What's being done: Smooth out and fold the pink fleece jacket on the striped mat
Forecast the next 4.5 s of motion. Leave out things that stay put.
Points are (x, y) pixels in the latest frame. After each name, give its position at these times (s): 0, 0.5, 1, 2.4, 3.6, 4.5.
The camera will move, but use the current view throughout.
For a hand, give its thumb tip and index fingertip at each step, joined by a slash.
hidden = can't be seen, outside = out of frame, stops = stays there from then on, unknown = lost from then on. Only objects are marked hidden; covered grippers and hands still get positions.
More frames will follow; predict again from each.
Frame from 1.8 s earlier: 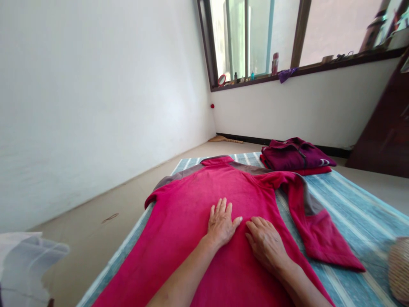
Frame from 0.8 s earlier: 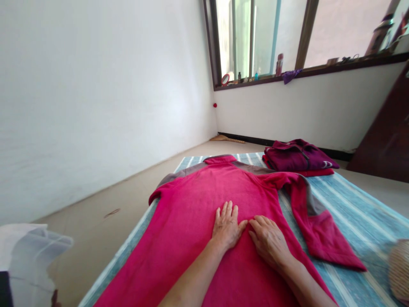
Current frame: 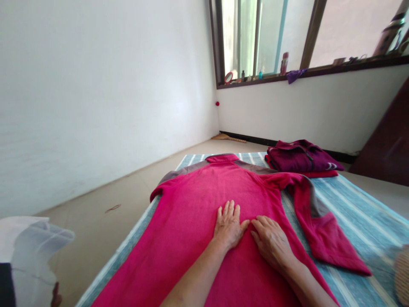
right hand: (255, 230)/(251, 230) (255, 230)/(251, 230) (254, 230)/(250, 229) (255, 230)/(251, 230) (255, 230)/(253, 228) (294, 234)/(291, 231)

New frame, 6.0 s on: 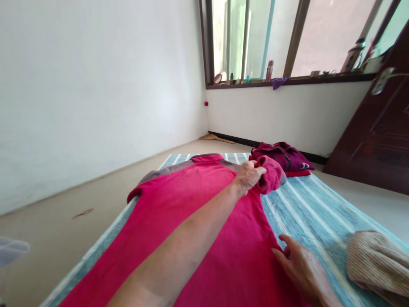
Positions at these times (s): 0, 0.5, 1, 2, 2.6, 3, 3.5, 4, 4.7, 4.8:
pink fleece jacket with grey panels: (201, 216) (188, 219) (179, 220) hidden (181, 232) (179, 235) stops
left hand: (266, 170)/(267, 173) (184, 126)/(181, 123) unknown
right hand: (277, 249)/(277, 239) (253, 247)/(250, 246) (213, 255)/(212, 252) (213, 257)/(209, 261) (252, 263)/(248, 263) (244, 289)/(241, 284) (247, 290)/(240, 293) (247, 288)/(246, 301) (247, 272)/(243, 277) (247, 272)/(241, 275)

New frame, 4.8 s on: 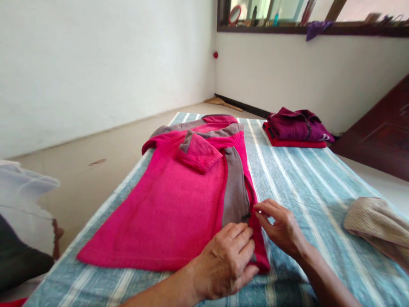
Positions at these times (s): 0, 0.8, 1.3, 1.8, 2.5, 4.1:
left hand: (260, 274)/(257, 245) (259, 272)/(257, 245) (257, 271)/(258, 249) (233, 249)/(240, 241) (219, 240)/(225, 228) (193, 140)/(181, 143)
right hand: (259, 212)/(253, 214) (255, 217)/(250, 220) (262, 215)/(256, 213) (258, 270)/(243, 259) (256, 268)/(244, 260) unknown

